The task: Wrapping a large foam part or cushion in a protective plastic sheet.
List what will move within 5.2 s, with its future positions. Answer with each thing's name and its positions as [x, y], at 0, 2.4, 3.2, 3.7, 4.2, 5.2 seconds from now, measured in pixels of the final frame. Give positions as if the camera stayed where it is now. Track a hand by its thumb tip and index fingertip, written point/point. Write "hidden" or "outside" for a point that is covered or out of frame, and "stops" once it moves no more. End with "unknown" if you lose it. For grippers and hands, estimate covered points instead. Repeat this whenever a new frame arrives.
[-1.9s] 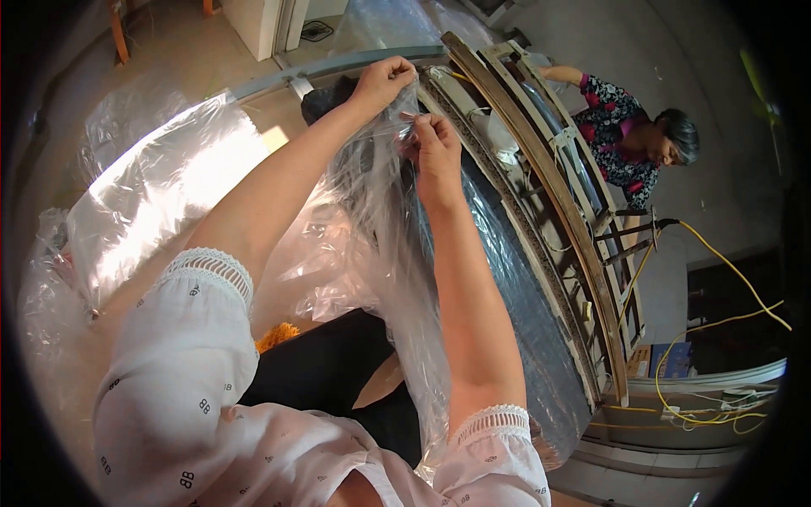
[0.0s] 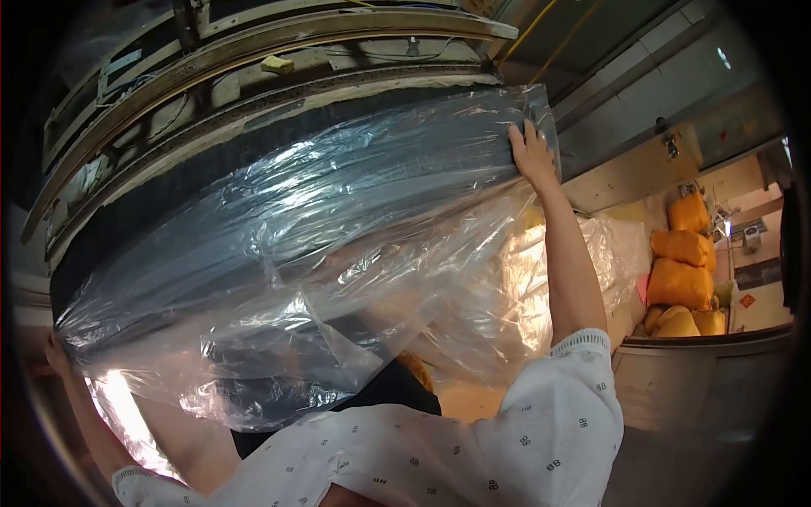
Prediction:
large clear plastic sheet: [317, 260] [216, 263] [268, 240] [327, 231] [273, 262] [273, 262]
left hand: [48, 331]/[44, 330] [54, 237]/[52, 246] unknown
right hand: [509, 131]/[527, 124] [494, 65]/[504, 68] [489, 126]/[497, 112] [486, 125]/[506, 107] [406, 190]/[418, 142] [407, 72]/[408, 74]

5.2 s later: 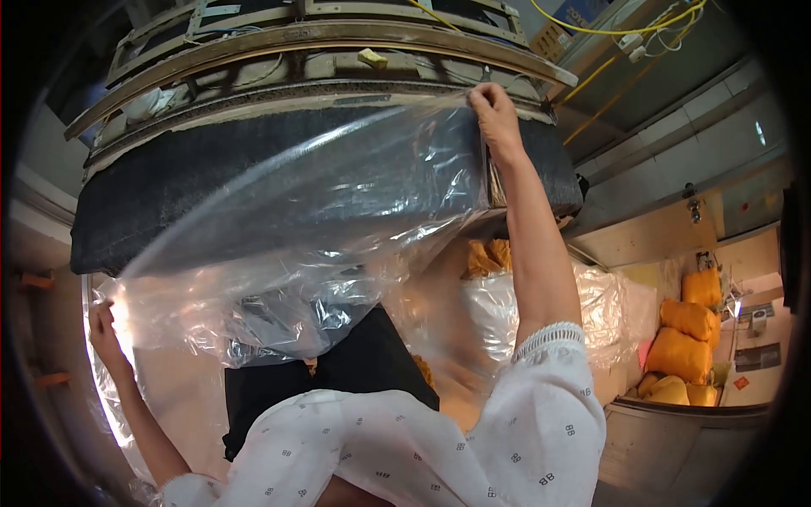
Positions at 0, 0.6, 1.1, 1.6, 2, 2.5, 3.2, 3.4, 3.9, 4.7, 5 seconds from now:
large clear plastic sheet: [323, 228] [298, 205] [307, 216] [284, 219] [303, 217] [292, 216] [235, 257] [212, 261] [198, 263] [349, 200] [334, 217]
left hand: [101, 306]/[108, 306] [119, 139]/[120, 139] [116, 142]/[114, 154] [85, 173]/[88, 167] [152, 207]/[151, 186] [279, 299]/[286, 287] [74, 341]/[75, 324] [50, 319]/[44, 306] [366, 290]/[383, 260] [85, 192]/[86, 192] unknown
right hand: [472, 93]/[472, 95] [472, 89]/[477, 89] [475, 87]/[488, 94] [452, 102]/[460, 109] [480, 124]/[480, 123] [464, 135]/[460, 138] [423, 209]/[428, 215] [419, 226]/[418, 243] [412, 294]/[416, 290] [641, 133]/[646, 124] [537, 150]/[552, 146]

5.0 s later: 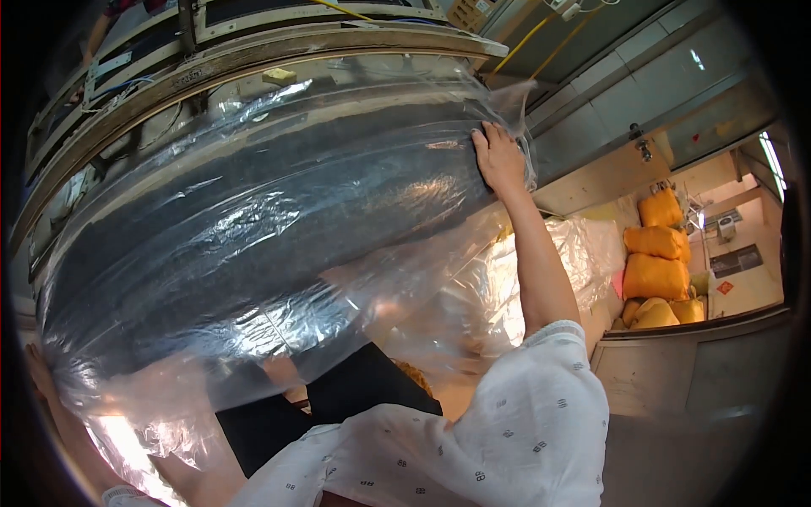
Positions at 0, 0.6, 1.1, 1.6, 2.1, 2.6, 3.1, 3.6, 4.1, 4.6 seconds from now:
large clear plastic sheet: [279, 241] [274, 239] [255, 229] [250, 216] [305, 179] [305, 179] [305, 179] [220, 236] [226, 237] [213, 227]
clear plastic sheet: [463, 304] [463, 304] [466, 294] [482, 299] [550, 325] [509, 332] [197, 356] [201, 406] [194, 404] [157, 440]
right hand: [476, 133]/[490, 125] [480, 132]/[492, 117] [489, 235]/[482, 247] [527, 324]/[526, 321] [480, 316]/[475, 311] [533, 284]/[536, 262] outside [184, 328]/[152, 294] [185, 330]/[148, 283] [217, 322]/[227, 322]

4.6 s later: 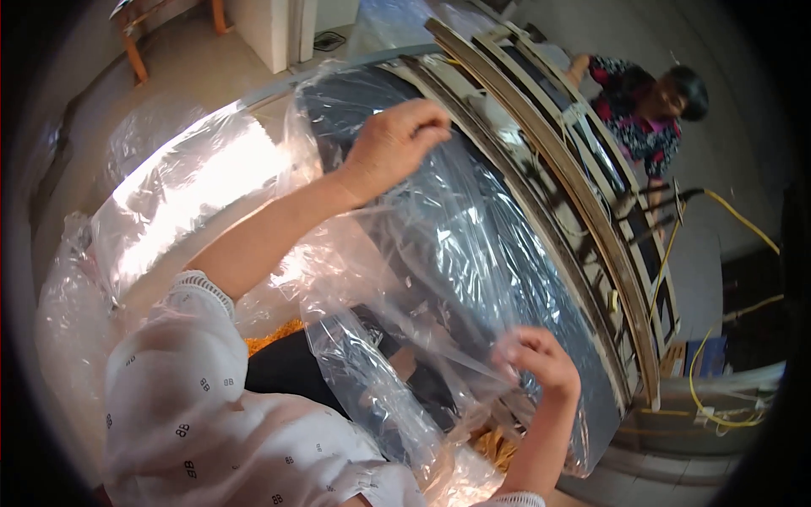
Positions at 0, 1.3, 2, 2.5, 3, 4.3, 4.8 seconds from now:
large clear plastic sheet: [456, 253] [443, 284] [438, 301] [443, 330] [439, 335] [443, 276] [426, 289]
clear plastic sheet: [399, 317] [390, 341] [550, 434] [391, 369] [398, 377] hidden hidden
left hand: [444, 132]/[441, 126] [311, 27]/[310, 28] unknown
right hand: [508, 354]/[500, 357] [465, 461]/[465, 458] [593, 413]/[599, 408] [575, 406]/[590, 392] [594, 385]/[596, 382] [633, 397]/[631, 401] [620, 385]/[623, 385]

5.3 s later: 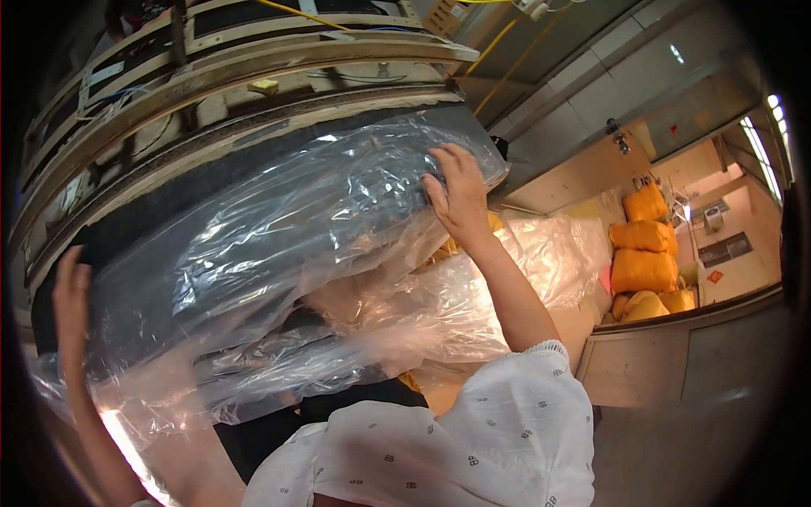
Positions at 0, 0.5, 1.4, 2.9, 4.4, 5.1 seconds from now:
large clear plastic sheet: [285, 253] [314, 248] [263, 291] [232, 260] [171, 313] [133, 358]
left hand: [82, 270]/[75, 247] [111, 241]/[110, 250] unknown
right hand: [431, 182]/[439, 151] [479, 175]/[479, 171] [379, 169]/[383, 144] [383, 84]/[396, 81] [289, 219]/[270, 179] [241, 159]/[241, 106]

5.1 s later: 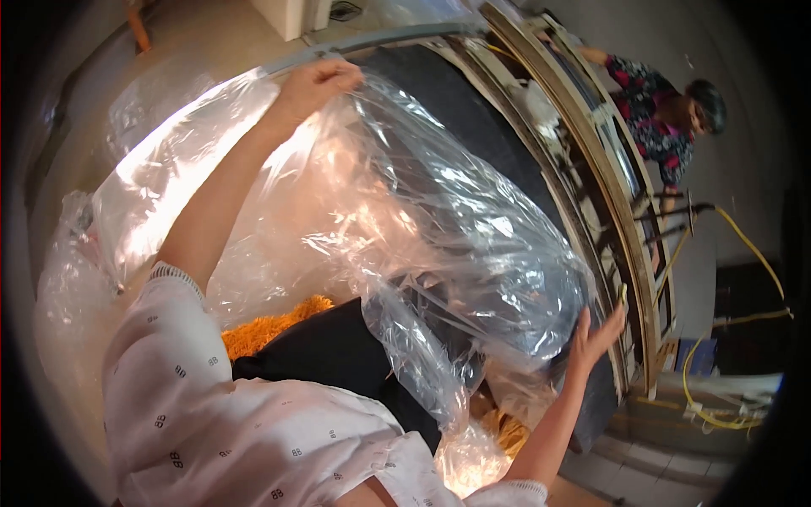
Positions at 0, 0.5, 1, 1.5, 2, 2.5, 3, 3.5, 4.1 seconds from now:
large clear plastic sheet: [450, 241] [491, 278] [496, 282] [501, 276] [514, 299] [487, 283] [536, 355] [543, 398] [544, 385]
left hand: [353, 78]/[359, 78] [468, 85]/[468, 84] [525, 126]/[520, 122] [507, 97]/[496, 92] [474, 147]/[465, 108] [330, 187]/[348, 158] [421, 452]/[458, 455] [577, 367]/[594, 365] [656, 324]/[666, 315]
right hand: [591, 311]/[622, 303] [630, 365]/[629, 363] [613, 370]/[611, 369] [613, 371]/[610, 372] [521, 382]/[528, 367] [538, 352]/[533, 350] [573, 381]/[570, 353] [548, 389]/[555, 376] [598, 392]/[595, 385]

